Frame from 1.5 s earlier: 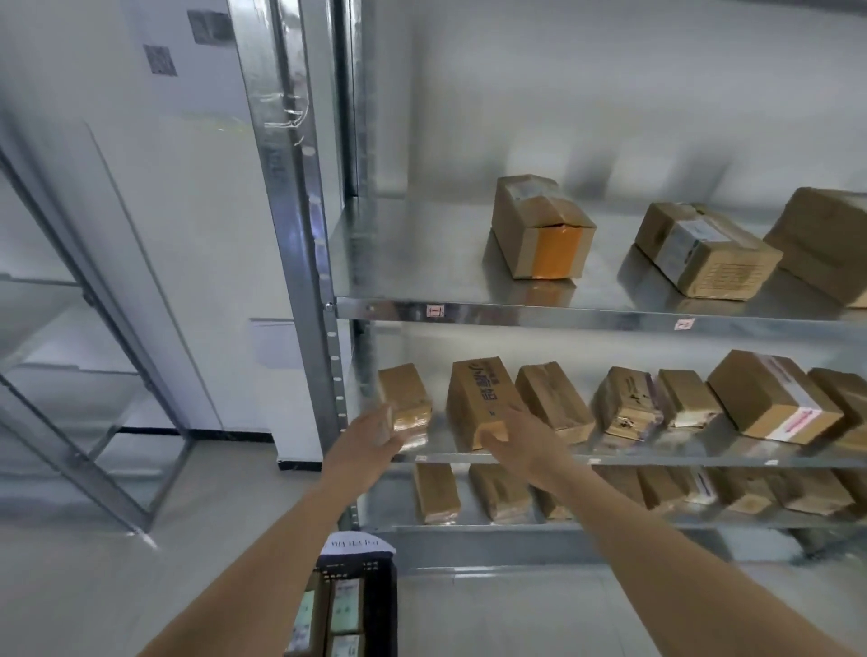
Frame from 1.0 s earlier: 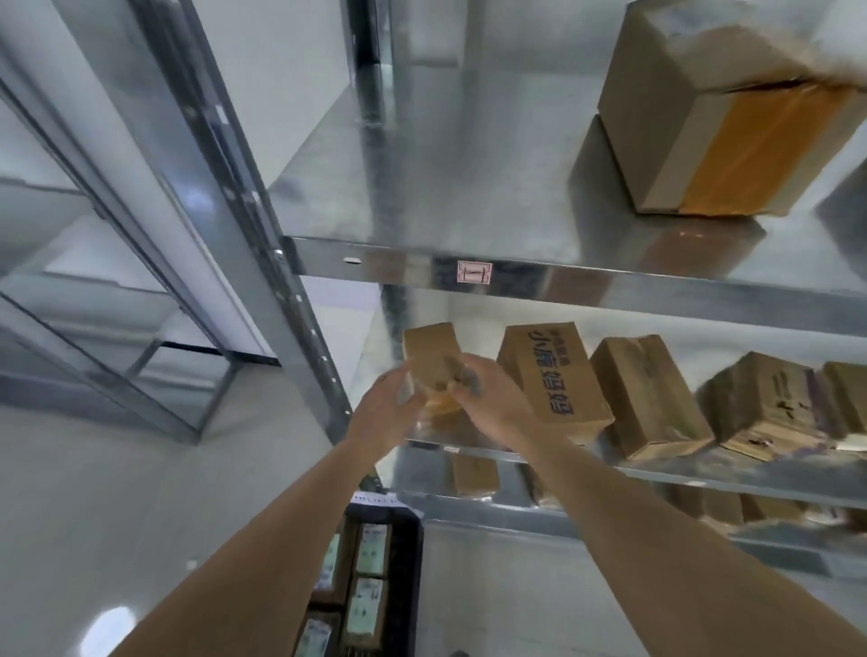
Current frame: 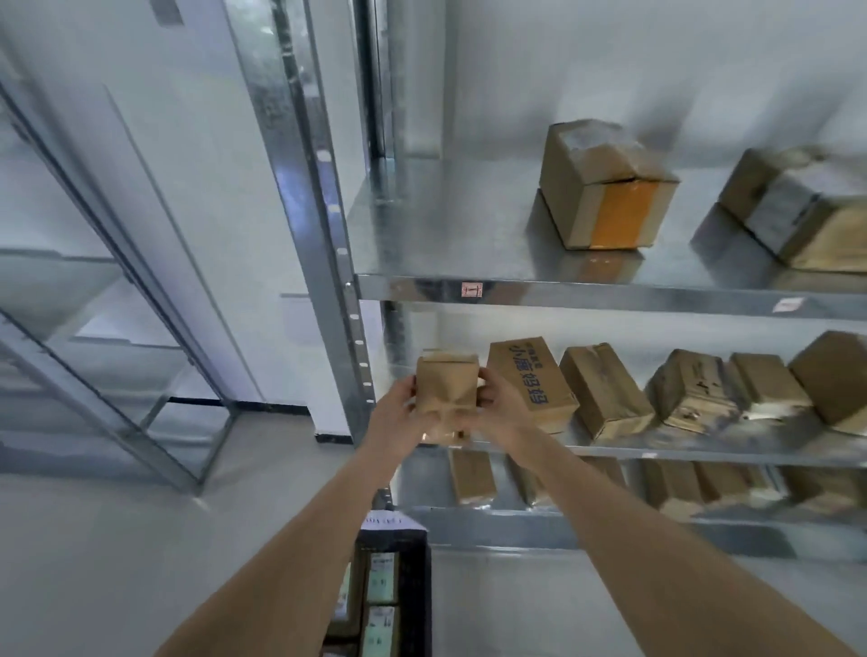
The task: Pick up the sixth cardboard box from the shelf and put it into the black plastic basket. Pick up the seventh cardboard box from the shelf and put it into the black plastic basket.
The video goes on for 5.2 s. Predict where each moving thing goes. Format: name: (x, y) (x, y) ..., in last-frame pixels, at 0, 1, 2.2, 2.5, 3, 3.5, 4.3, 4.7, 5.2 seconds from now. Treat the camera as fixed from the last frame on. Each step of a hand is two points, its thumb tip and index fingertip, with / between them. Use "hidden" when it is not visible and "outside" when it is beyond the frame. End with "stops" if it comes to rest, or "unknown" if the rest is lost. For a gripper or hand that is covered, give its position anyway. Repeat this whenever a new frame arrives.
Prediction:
small cardboard box with blue note: (447, 387) (439, 549) (332, 643) outside outside outside outside outside hidden
left hand: (446, 419)/(432, 384) (405, 569)/(391, 497) (279, 620)/(286, 613) (309, 652)/(315, 647) (334, 656)/(340, 649) outside/(346, 653) (341, 604)/(341, 585) (369, 522)/(367, 477) (477, 422)/(468, 369)
right hand: (439, 424)/(463, 381) (451, 565)/(476, 486) outside/(351, 613) outside outside outside (391, 638)/(383, 594) (426, 551)/(422, 496) (559, 489)/(550, 417)

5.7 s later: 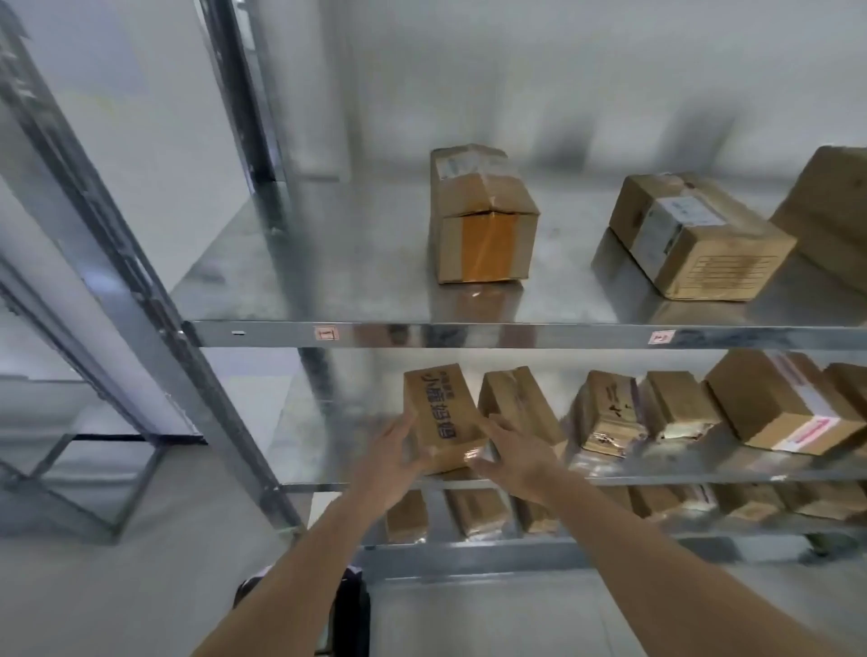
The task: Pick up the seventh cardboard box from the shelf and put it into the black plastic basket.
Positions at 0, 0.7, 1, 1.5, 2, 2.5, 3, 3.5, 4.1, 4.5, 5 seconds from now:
cardboard box with blue Chinese lettering: (443, 415) (436, 424) (441, 426) (439, 422) (445, 442) (442, 413) (434, 427) (431, 425) (424, 417) stops
left hand: (440, 449)/(425, 417) (452, 439)/(433, 407) (450, 453)/(427, 403) (455, 516)/(420, 436) (435, 476)/(402, 427) (408, 455)/(379, 434) (409, 453)/(385, 421) (425, 465)/(418, 415) (423, 450)/(417, 410) (458, 426)/(442, 391) (543, 449)/(524, 416)
right hand: (468, 458)/(468, 408) (456, 433)/(457, 402) (456, 438)/(460, 406) (455, 482)/(469, 418) (441, 489)/(471, 430) (459, 448)/(497, 412) (449, 464)/(472, 426) (453, 463)/(457, 419) (440, 442)/(442, 402) (502, 419)/(502, 390) (553, 443)/(545, 412)

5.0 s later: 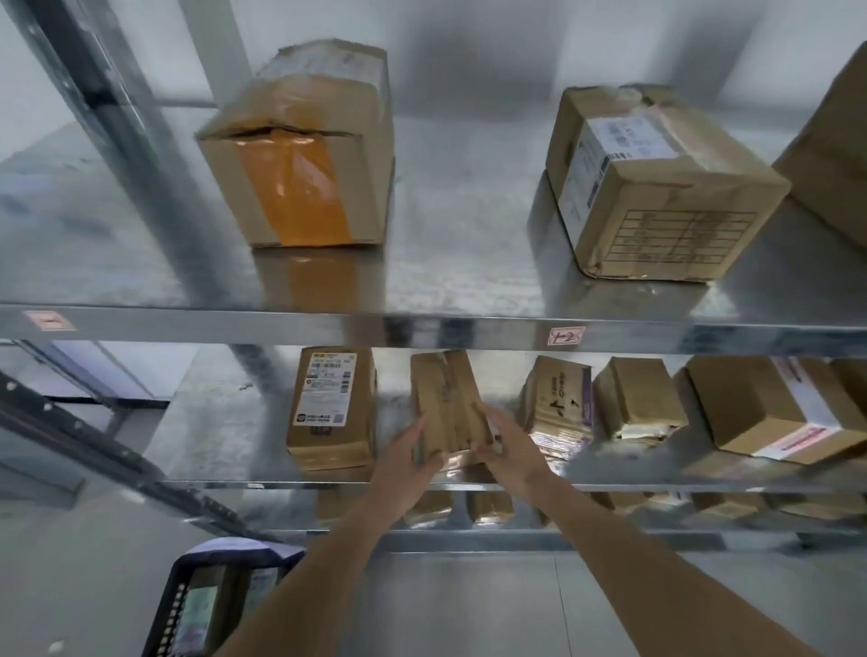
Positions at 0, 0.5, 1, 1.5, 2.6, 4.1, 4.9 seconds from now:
long taped cardboard box with green note: (448, 405) (454, 404) (450, 466) outside hidden outside outside
left hand: (453, 456)/(439, 413) (453, 456)/(436, 408) (432, 557)/(427, 483) outside unknown
right hand: (473, 447)/(469, 407) (472, 464)/(480, 398) (458, 535)/(486, 468) unknown

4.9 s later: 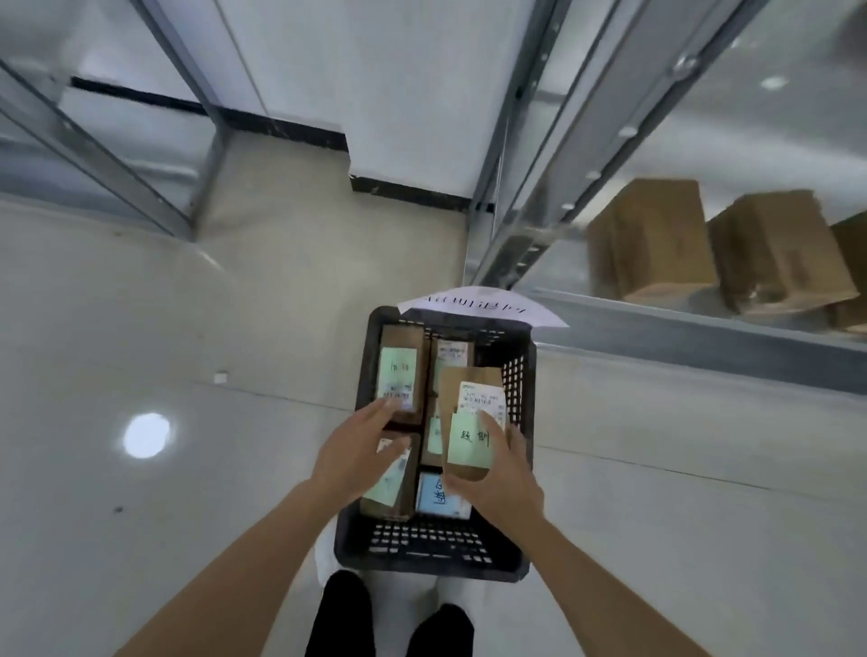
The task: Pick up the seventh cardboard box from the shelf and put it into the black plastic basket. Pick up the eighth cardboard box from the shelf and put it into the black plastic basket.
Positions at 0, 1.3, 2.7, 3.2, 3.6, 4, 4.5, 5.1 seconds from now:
long taped cardboard box with green note: (473, 421) (457, 366) stops
left hand: (408, 435)/(401, 396) (462, 381)/(452, 320) unknown
right hand: (440, 474)/(486, 409) (497, 398)/(518, 344) unknown

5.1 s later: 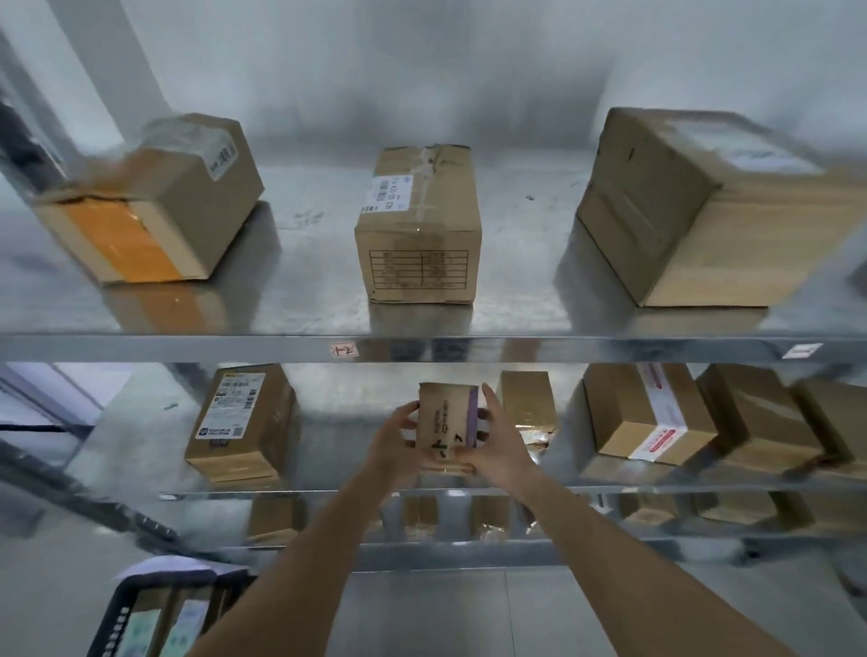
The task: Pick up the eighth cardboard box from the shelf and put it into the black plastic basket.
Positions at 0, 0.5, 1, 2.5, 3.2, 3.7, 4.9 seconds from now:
small cardboard box with purple stripe: (447, 425) (415, 453) (400, 487) (419, 449) (418, 423) (418, 414) (415, 429)
small taped cardboard box with blue note: (527, 405) (527, 405) (527, 405) (527, 405) (527, 405) (527, 405) (540, 418)
left hand: (447, 457)/(426, 409) (387, 483)/(364, 474) (366, 561)/(344, 463) (392, 494)/(393, 451) (404, 447)/(398, 410) (442, 418)/(431, 380) (549, 457)/(525, 411)
right hand: (446, 462)/(473, 390) (429, 475)/(452, 439) (390, 535)/(420, 458) (425, 511)/(425, 446) (417, 447)/(423, 410) (486, 424)/(491, 391) (543, 456)/(557, 391)

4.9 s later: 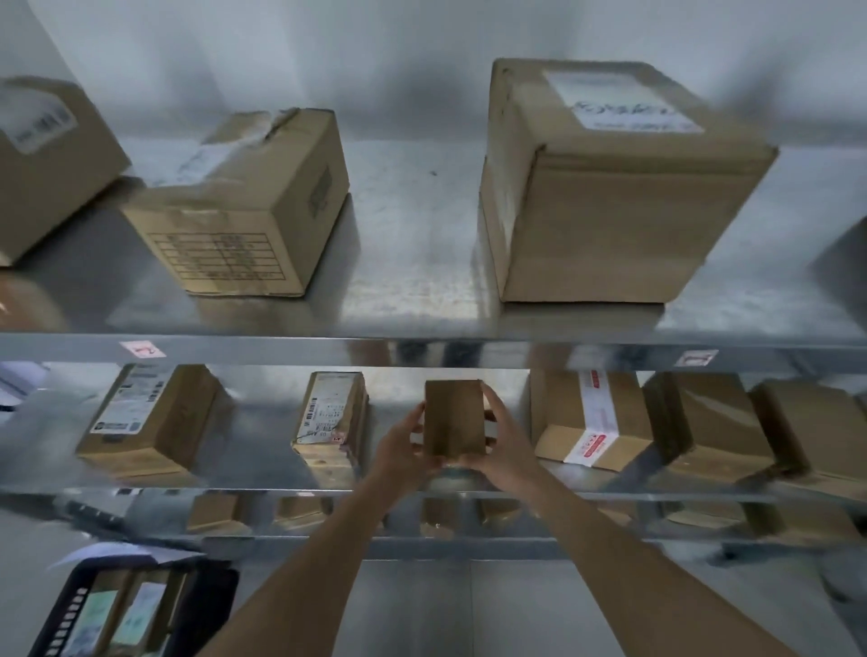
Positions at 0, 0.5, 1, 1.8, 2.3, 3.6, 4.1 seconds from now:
small taped cardboard box with blue note: (454, 419) (386, 555) outside hidden hidden outside outside
left hand: (456, 463)/(439, 411) (352, 578)/(341, 514) unknown
right hand: (450, 462)/(476, 390) (364, 595)/(430, 514) unknown

